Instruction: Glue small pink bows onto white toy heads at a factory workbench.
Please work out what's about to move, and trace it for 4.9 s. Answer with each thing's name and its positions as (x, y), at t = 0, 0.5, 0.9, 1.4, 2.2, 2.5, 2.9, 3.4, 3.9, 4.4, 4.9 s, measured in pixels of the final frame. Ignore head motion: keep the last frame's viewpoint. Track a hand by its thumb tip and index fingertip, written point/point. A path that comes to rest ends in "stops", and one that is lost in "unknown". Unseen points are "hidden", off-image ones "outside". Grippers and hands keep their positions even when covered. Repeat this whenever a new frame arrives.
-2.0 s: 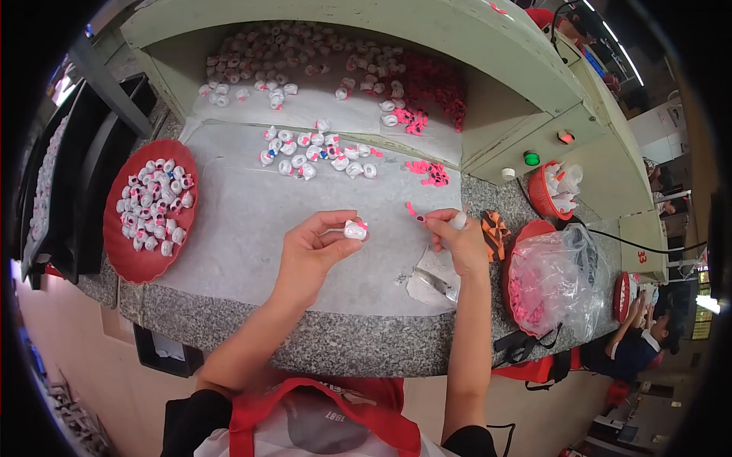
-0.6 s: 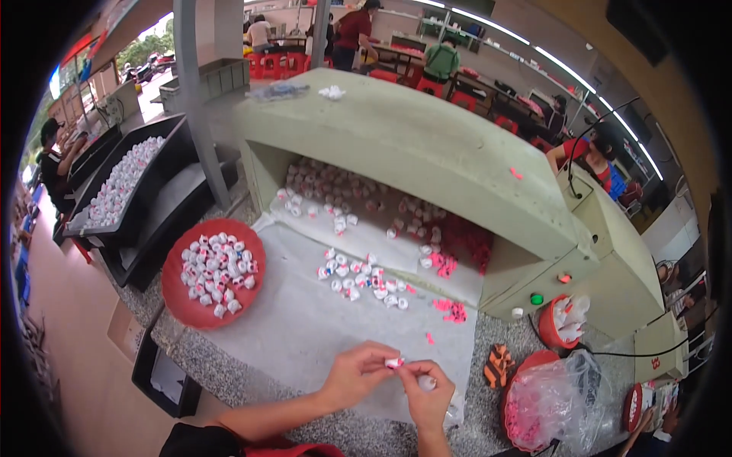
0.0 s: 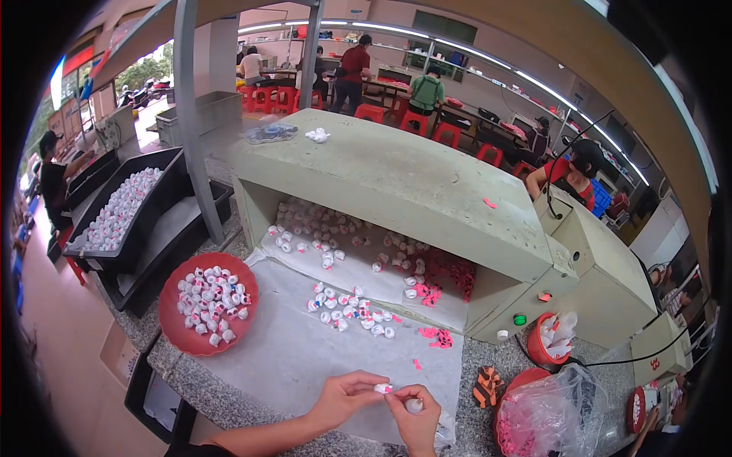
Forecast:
translucent glue bottle: (414, 406) (409, 405) (411, 405) (415, 405) (410, 401) (409, 401) (410, 398) (403, 401) (411, 393) (405, 387) (424, 393)
white toy head with blue part: hidden hidden hidden hidden hidden hidden hidden hidden hidden (331, 338) (365, 376)
left hand: (378, 395)/(383, 381) (376, 393)/(382, 379) (374, 393)/(381, 381) (380, 407)/(383, 390) (377, 401)/(375, 390) (376, 400)/(374, 389) (377, 398)/(376, 386) (376, 398)/(375, 390) (224, 303)/(222, 289) (331, 344)/(337, 330) (357, 382)/(367, 364)
right hand: (389, 394)/(396, 393) (385, 396)/(390, 388) (386, 398)/(393, 387) (388, 401)/(394, 393) (388, 392)/(389, 388) (386, 392)/(388, 388) (387, 391)/(387, 388) (383, 391)/(383, 387) (391, 392)/(401, 378) (396, 393)/(411, 375) (410, 393)/(420, 380)

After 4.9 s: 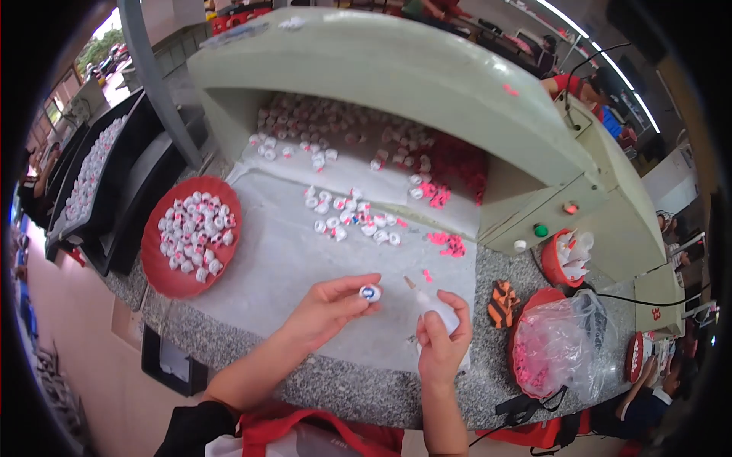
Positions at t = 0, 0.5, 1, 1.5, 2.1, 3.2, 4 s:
translucent glue bottle: (438, 312) (428, 352) (426, 352) (422, 355) (426, 354) (429, 352) (440, 295)
left hand: (361, 302)/(371, 278) (371, 314)/(379, 288) (371, 309)/(380, 287) (371, 311)/(380, 288) (367, 304)/(377, 282) stops
right hand: (423, 313)/(433, 297) (417, 349)/(432, 332) (410, 348)/(423, 334) (406, 350)/(419, 336) (411, 350)/(423, 337) (414, 346)/(425, 333) (429, 294)/(438, 292)

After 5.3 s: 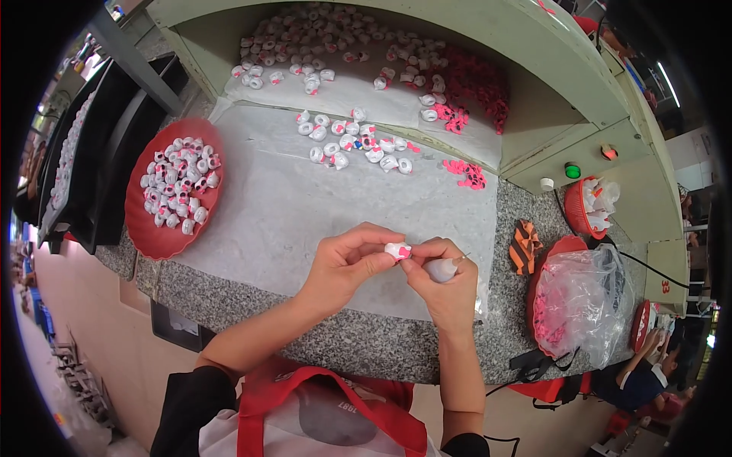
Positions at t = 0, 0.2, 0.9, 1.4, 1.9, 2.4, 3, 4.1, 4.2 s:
translucent glue bottle: (441, 270) (434, 254) (440, 254) (445, 254) (439, 246) (443, 308) (437, 310) (442, 297) (446, 290)
white toy head with blue part: (397, 250) (390, 245) (265, 213) (198, 196) hidden hidden (145, 184) hidden hidden
white toy head: hidden hidden hidden hidden (331, 190) (380, 234) (380, 238) (376, 232) (374, 232)
left hand: (389, 259)/(399, 240) (385, 247)/(394, 230) (388, 263)/(397, 243) (210, 202)/(205, 181) (334, 198)/(337, 176) (376, 250)/(376, 217) (372, 252)/(381, 223) (373, 251)/(378, 218) (370, 249)/(375, 215)
right hand: (405, 263)/(412, 253) (400, 253)/(407, 241) (408, 262)/(411, 251) (416, 244)/(425, 238) (424, 256)/(444, 233) (421, 300)/(442, 285) (419, 302)/(432, 287) (434, 288)/(443, 273) (436, 279)/(444, 263)

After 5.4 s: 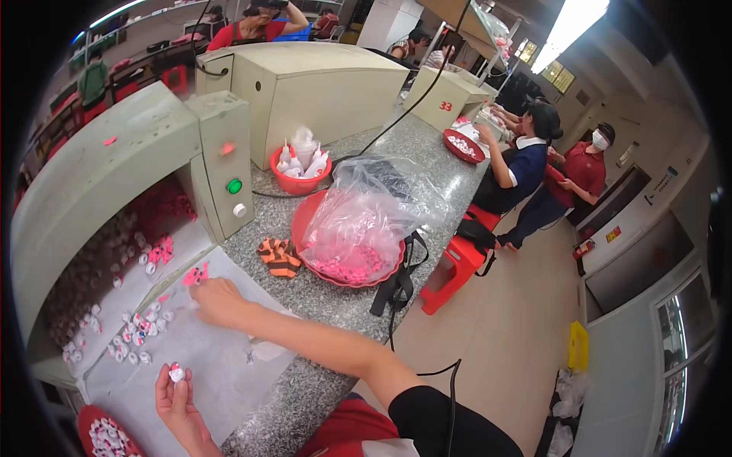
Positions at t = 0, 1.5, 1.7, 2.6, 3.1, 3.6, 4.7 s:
translucent glue bottle: hidden (229, 353) (230, 354) (224, 356) (200, 355) (197, 356) (219, 333)
white toy head: (176, 372) (204, 369) (204, 370) (204, 378) (182, 375) (180, 379) hidden
left hand: (180, 383)/(164, 364) (206, 378)/(195, 362) (206, 378)/(197, 362) (210, 388)/(197, 376) (186, 381)/(179, 372) (184, 379)/(180, 370) (187, 377)/(171, 356)
right hand: (203, 309)/(203, 302) (212, 371)/(204, 359) (215, 370)/(205, 360) (212, 378)/(203, 365) (191, 375)/(191, 367) (188, 375)/(186, 372) (221, 346)/(212, 322)

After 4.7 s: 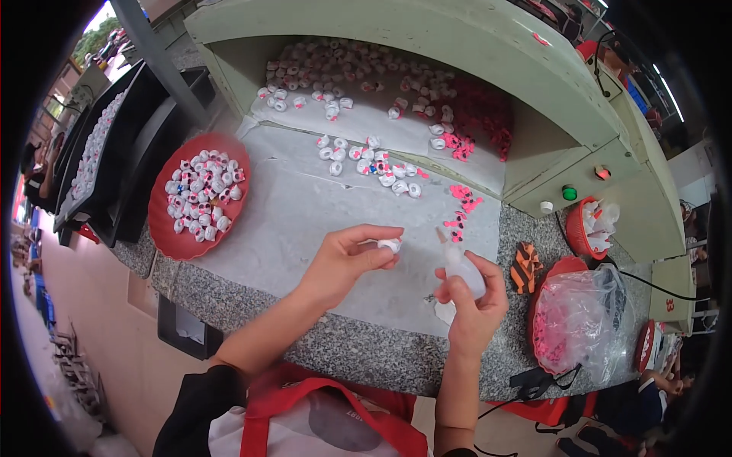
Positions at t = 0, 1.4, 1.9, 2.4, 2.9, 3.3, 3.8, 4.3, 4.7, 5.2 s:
translucent glue bottle: (462, 272) (448, 322) (449, 324) (452, 323) (479, 236) (474, 240) (441, 278) (405, 259) (401, 257) (420, 263)
white toy head: (389, 246) (393, 257) (395, 257) (397, 256) (400, 259) (403, 261) (395, 257) (375, 243) (380, 241) (393, 253)
small pink bow: hidden hidden hidden hidden hidden hidden (397, 264) (381, 247) (384, 245) hidden
left hand: (386, 254)/(394, 224) (390, 271)/(392, 244) unknown
right hand: (451, 281)/(467, 258) (429, 310)/(447, 299) (432, 313)/(447, 302) (436, 310)/(447, 301) (466, 240)/(476, 237) (464, 237)/(473, 233) (407, 269)/(414, 265) (388, 259)/(397, 248) (387, 249)/(393, 245) (396, 258)/(401, 245)

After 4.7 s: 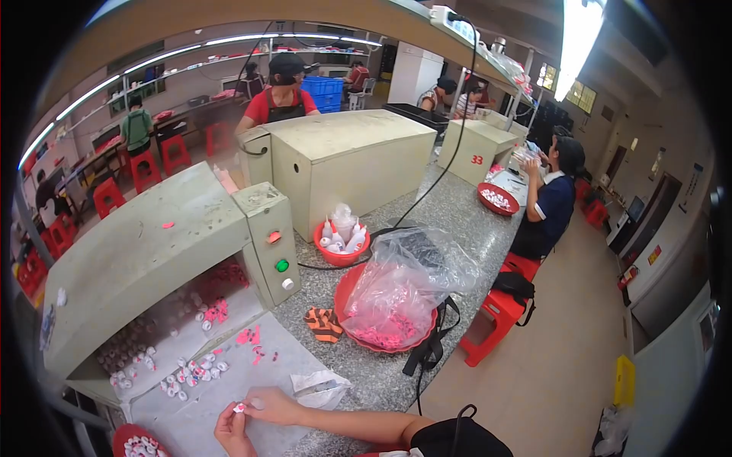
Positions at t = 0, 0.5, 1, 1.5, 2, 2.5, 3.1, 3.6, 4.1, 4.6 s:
translucent glue bottle: (257, 403) (261, 399) (276, 391) (257, 414) (273, 408) (287, 379) (281, 406) stops
white toy head: (240, 408) (248, 408) (257, 407) (181, 438) hidden hidden hidden hidden hidden hidden
white toy head: hidden hidden hidden hidden (185, 399) (235, 393) (228, 399) stops
left hand: (239, 412)/(232, 402) (238, 410)/(232, 403) (258, 417)/(250, 410) (187, 448)/(180, 442) (187, 401)/(180, 398) (238, 403)/(219, 385) (237, 408)/(220, 395) stops
right hand: (245, 409)/(248, 402) (248, 410)/(242, 402) (261, 407)/(257, 402) (243, 424)/(241, 416) (267, 419)/(263, 404) (278, 384)/(272, 367) (271, 410)/(268, 396) stops

